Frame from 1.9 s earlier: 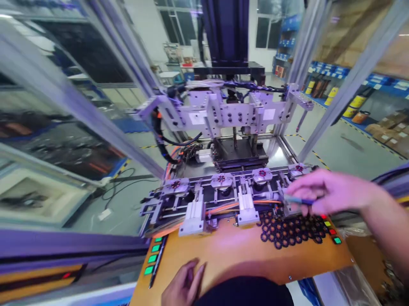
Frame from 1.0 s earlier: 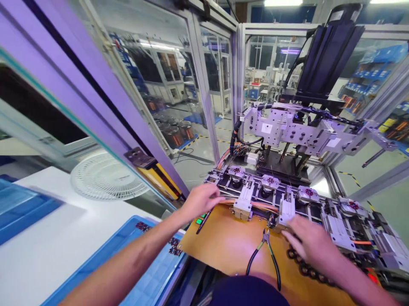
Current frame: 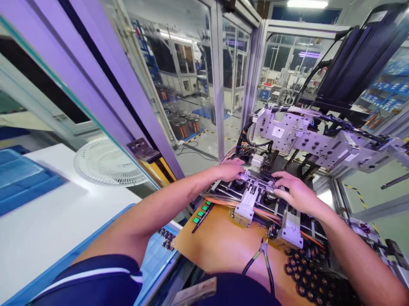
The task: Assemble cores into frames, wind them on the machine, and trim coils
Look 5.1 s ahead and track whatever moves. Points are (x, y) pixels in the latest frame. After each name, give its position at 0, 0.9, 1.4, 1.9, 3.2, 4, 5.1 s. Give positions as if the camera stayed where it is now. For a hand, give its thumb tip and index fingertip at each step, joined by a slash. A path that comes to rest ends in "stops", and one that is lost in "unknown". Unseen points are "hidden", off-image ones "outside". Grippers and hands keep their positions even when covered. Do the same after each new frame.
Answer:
copper-wound stator: (235, 193) (224, 239) (226, 236) stops
copper-wound stator: (273, 184) (233, 239) stops
copper-wound stator: (316, 208) (316, 208) (317, 207) (312, 206) (221, 247) stops
copper-wound stator: (365, 229) (365, 229) (365, 229) (359, 226) (229, 248) stops
stator core in black frame: hidden hidden hidden hidden (294, 268) (255, 270) (240, 170)
right hand: (274, 191)/(273, 193) (244, 254)/(242, 250) (361, 231)/(362, 225) (355, 232)/(357, 228) (291, 278)/(287, 271) (259, 277)/(254, 278) (238, 174)/(240, 173)

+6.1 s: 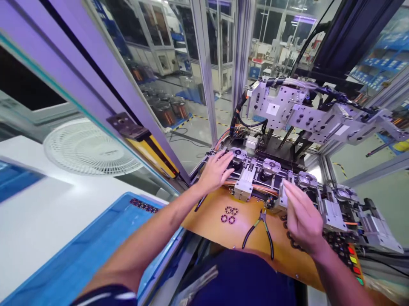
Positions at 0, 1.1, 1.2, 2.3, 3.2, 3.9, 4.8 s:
stator core in black frame: hidden (270, 240) (268, 238) (271, 162) (272, 165) stops
stator core in black frame: hidden hidden hidden hidden hidden (292, 249) (323, 177)
left hand: (231, 171)/(233, 159) (272, 251)/(276, 235) (268, 246)/(273, 233) (214, 211)/(210, 201) (212, 213)/(209, 204) (284, 255)/(289, 239) (224, 215)/(218, 205)
right hand: (291, 205)/(284, 190) (274, 250)/(270, 245) (271, 246)/(267, 242) (274, 165)/(269, 167) (319, 229)/(320, 215) (286, 253)/(282, 252) (316, 180)/(313, 181)

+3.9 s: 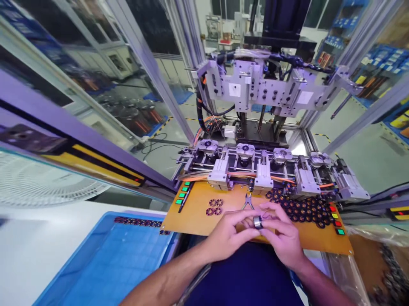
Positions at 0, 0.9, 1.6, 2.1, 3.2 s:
stator core in black frame: (258, 223) (287, 150) (282, 151) stops
left hand: (257, 229)/(262, 214) (205, 208)/(200, 200) (202, 213)/(196, 207) (200, 215)/(195, 208) (265, 233)/(270, 220)
right hand: (262, 227)/(259, 227) (289, 151)/(286, 153) (286, 152)/(281, 154) (295, 161)/(280, 156) (278, 230)/(273, 229)

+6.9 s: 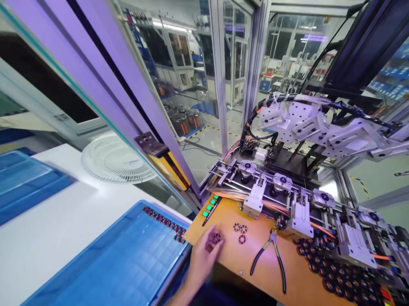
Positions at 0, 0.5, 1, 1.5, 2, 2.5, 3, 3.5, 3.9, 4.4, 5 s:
copper-wound stator: (215, 239) (208, 263) (198, 299) outside outside outside outside outside outside outside outside

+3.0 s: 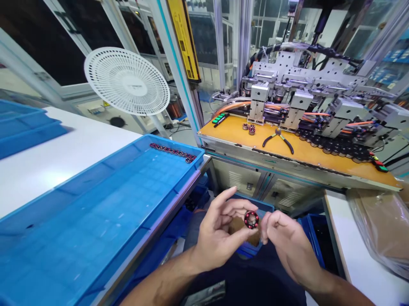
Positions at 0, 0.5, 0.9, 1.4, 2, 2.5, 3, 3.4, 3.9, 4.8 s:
copper-wound stator: (251, 220) (257, 224) (260, 231) (259, 230) (262, 241) (265, 246) (266, 248) (266, 249) (264, 241) (263, 248)
left hand: (252, 230)/(235, 189) (257, 238)/(259, 221) (261, 245)/(265, 226) (259, 242)/(263, 225) (259, 255)/(264, 231) (264, 265)/(271, 240) (266, 275)/(272, 244) (265, 276)/(272, 246) (268, 263)/(272, 237) (244, 255)/(254, 231)
right hand: (268, 225)/(269, 233) (279, 229)/(273, 233) (268, 225)/(275, 240) (274, 232)/(284, 245) (268, 225)/(277, 233) (272, 240)/(274, 251) (277, 251)/(281, 264) (280, 257)/(275, 247) (280, 241)/(273, 242) (277, 244)/(274, 250)

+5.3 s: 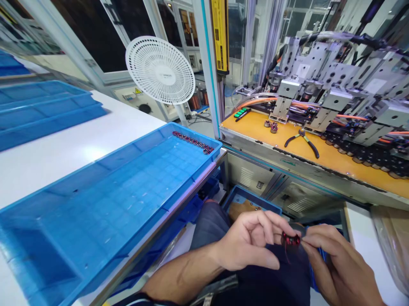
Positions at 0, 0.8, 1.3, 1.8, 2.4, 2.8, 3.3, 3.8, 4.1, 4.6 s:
copper-wound stator: (291, 240) (291, 243) (283, 228) (288, 229) (281, 223) (294, 227) (288, 228) (285, 226) (280, 232) (273, 221)
left hand: (280, 273)/(270, 241) (274, 233)/(287, 231) (288, 252)/(271, 232) (287, 245)/(286, 225) (283, 241)/(278, 227) (262, 202)/(266, 198) (295, 242)/(300, 223) (285, 237)/(291, 226) (280, 239)/(296, 233) (269, 231)/(281, 230)
right hand: (309, 244)/(302, 244) (308, 244)/(302, 248) (299, 230)/(296, 236) (299, 231)/(299, 234) (289, 232)/(290, 242) (291, 239)/(291, 222) (289, 244)/(293, 232) (305, 238)/(303, 242) (322, 253)/(304, 244) (294, 158)/(297, 154)

